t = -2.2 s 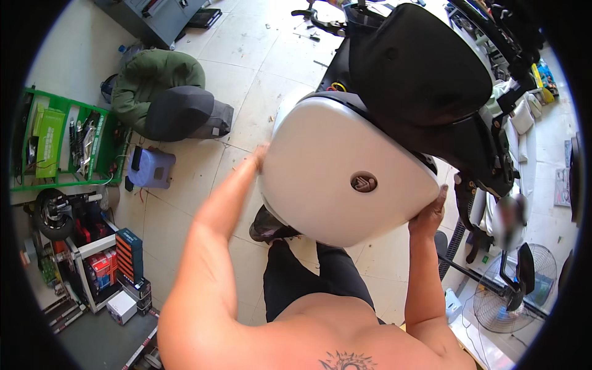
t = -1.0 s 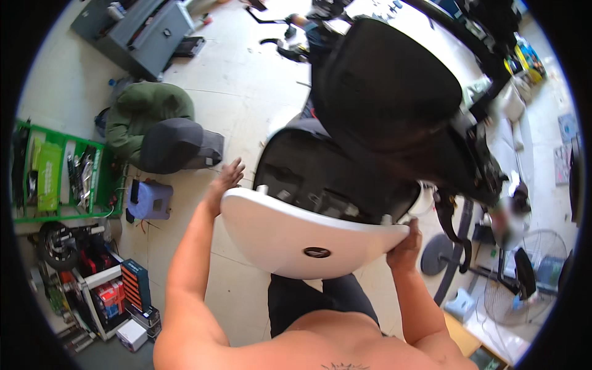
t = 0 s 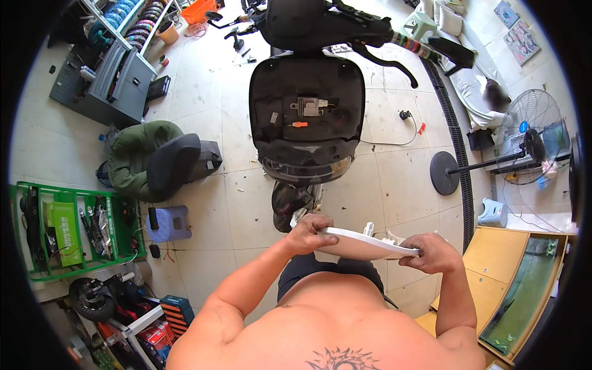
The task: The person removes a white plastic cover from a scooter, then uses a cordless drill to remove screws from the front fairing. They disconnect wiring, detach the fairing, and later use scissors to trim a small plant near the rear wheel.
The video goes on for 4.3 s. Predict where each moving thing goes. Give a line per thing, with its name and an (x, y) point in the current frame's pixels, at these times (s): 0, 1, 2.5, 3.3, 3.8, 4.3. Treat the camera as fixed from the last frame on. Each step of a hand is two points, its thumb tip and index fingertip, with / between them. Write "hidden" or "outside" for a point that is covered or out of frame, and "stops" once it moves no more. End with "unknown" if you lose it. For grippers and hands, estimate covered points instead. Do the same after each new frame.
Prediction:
white plastic scooter cover: (365, 245) (401, 284) (172, 247) (129, 154) (135, 149) (135, 149)
left hand: (338, 242)/(322, 235) (290, 300)/(283, 296) (150, 264)/(148, 265) (103, 168)/(103, 170) (135, 197)/(135, 192) (142, 181)/(143, 178)
right hand: (402, 263)/(400, 251) (411, 291)/(413, 290) (305, 231)/(310, 232) (216, 193)/(221, 193) (182, 184)/(190, 185) (210, 232)/(217, 232)

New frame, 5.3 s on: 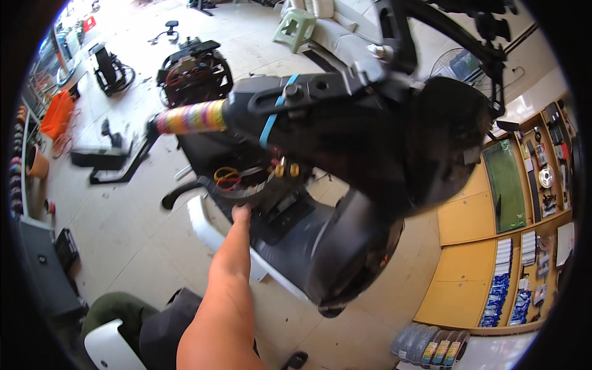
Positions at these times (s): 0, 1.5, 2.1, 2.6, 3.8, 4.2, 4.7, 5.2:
yellow and black cordless drill: hidden outside (387, 347) (381, 338) (385, 336) (384, 336) (383, 337) (388, 339)
left hand: (250, 199)/(243, 200) outside (324, 300)/(325, 293) (320, 290)/(322, 289) (312, 293)/(318, 289) stops
right hand: outside outside (356, 355)/(365, 333) (349, 348)/(354, 338) (358, 348)/(367, 322) (353, 347)/(360, 327) (350, 345)/(358, 332) (353, 350)/(356, 339)

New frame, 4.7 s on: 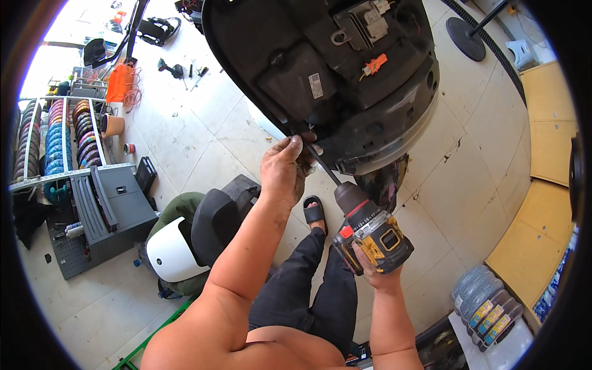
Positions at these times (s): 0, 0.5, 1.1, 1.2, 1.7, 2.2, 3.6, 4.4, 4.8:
yellow and black cordless drill: (374, 235) (379, 242) (423, 202) (423, 162) (412, 98) (417, 94) (456, 146) (463, 205) (485, 70)
left hand: (296, 135)/(311, 137) (292, 135)/(315, 138) (223, 78)/(237, 70) (211, 43)/(212, 36) (248, 4)/outside outside (206, 52)/(208, 42) (228, 1)/outside (297, 76)/(309, 88)
right hand: (355, 246)/(369, 227) (358, 256)/(366, 238) (387, 224)/(399, 198) (385, 189)/(397, 160) (378, 119)/(390, 86) (374, 120)/(387, 91) (407, 176)/(430, 126) (433, 224)/(452, 188) (473, 79)/(466, 67)

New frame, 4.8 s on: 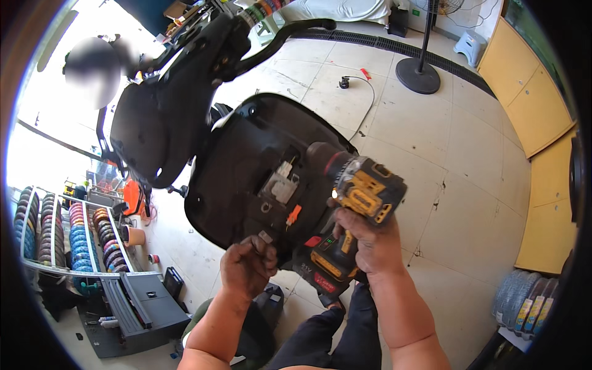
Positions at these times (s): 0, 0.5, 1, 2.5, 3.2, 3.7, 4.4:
yellow and black cordless drill: (361, 190) (345, 170) (347, 168) (351, 162) (439, 217) (429, 222) (406, 202)
left hand: (246, 243)/(254, 247) (266, 157)/(264, 131) (277, 148)/(273, 123) (271, 148)/(268, 118) (267, 146)/(299, 146) (329, 172)/(340, 179) (364, 163)/(369, 162)
right hand: (341, 213)/(346, 196) (329, 189)/(330, 173) (326, 189)/(327, 176) (328, 190)/(339, 172) (416, 244)/(424, 207) (414, 242)/(422, 216) (394, 215)/(399, 198)

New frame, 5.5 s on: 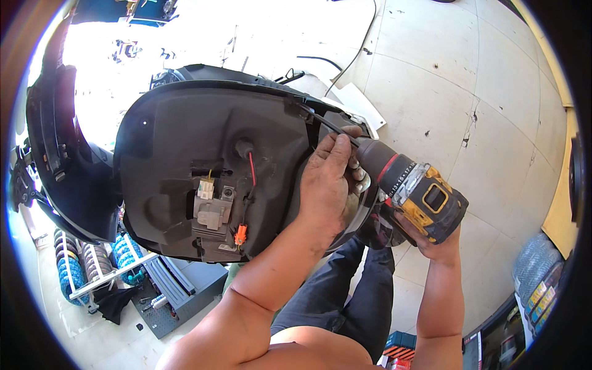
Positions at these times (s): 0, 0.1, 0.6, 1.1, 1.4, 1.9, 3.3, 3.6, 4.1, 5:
yellow and black cordless drill: (421, 199) (419, 200) (421, 197) (424, 197) (413, 198) (423, 194) (481, 243) (473, 262) (460, 271) (449, 270)
left hand: (343, 135)/(357, 132) (342, 137)/(356, 133) (344, 137)/(355, 133) (346, 135)/(359, 130) (340, 138)/(358, 129) (346, 134)/(365, 127) (311, 124)/(316, 116) (284, 90)/(283, 94) (285, 99)/(281, 94) (319, 300)/(331, 297)
right hand: (398, 224)/(417, 182) (399, 226)/(418, 181) (398, 227)/(419, 181) (401, 225)/(424, 180) (417, 204)/(427, 151) (415, 209)/(432, 177) (446, 248)/(465, 223) (445, 268)/(462, 248) (436, 279)/(452, 260) (435, 280)/(451, 256)

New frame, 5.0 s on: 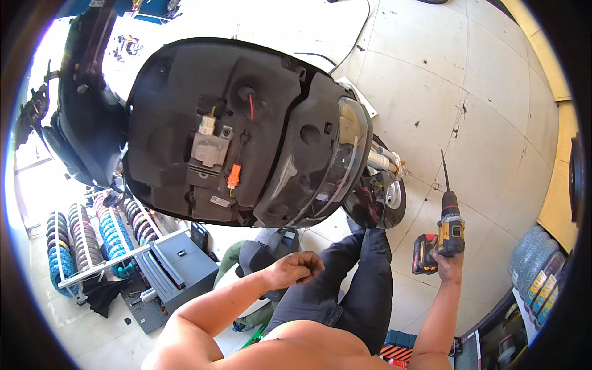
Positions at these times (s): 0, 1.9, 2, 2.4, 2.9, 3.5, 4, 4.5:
yellow and black cordless drill: (446, 237) (447, 224) (444, 227) stops
black inner fairing panel: (213, 129) (213, 129) (213, 129) (213, 129) (204, 165) (198, 177) (225, 145) (222, 140)
left hand: (311, 273)/(323, 270) (374, 281)/(378, 278) (359, 280)/(364, 276) (222, 217)/(214, 210) (187, 211)/(178, 203) (191, 223)/(196, 214) (206, 222)/(201, 218) (195, 221)/(193, 213)
right hand: (432, 254)/(446, 231) (455, 210)/(452, 211) (446, 197)/(443, 196) (268, 95)/(265, 73) (151, 154)/(148, 136) (130, 159)/(135, 150) (179, 67)/(180, 58) (246, 75)/(264, 46)

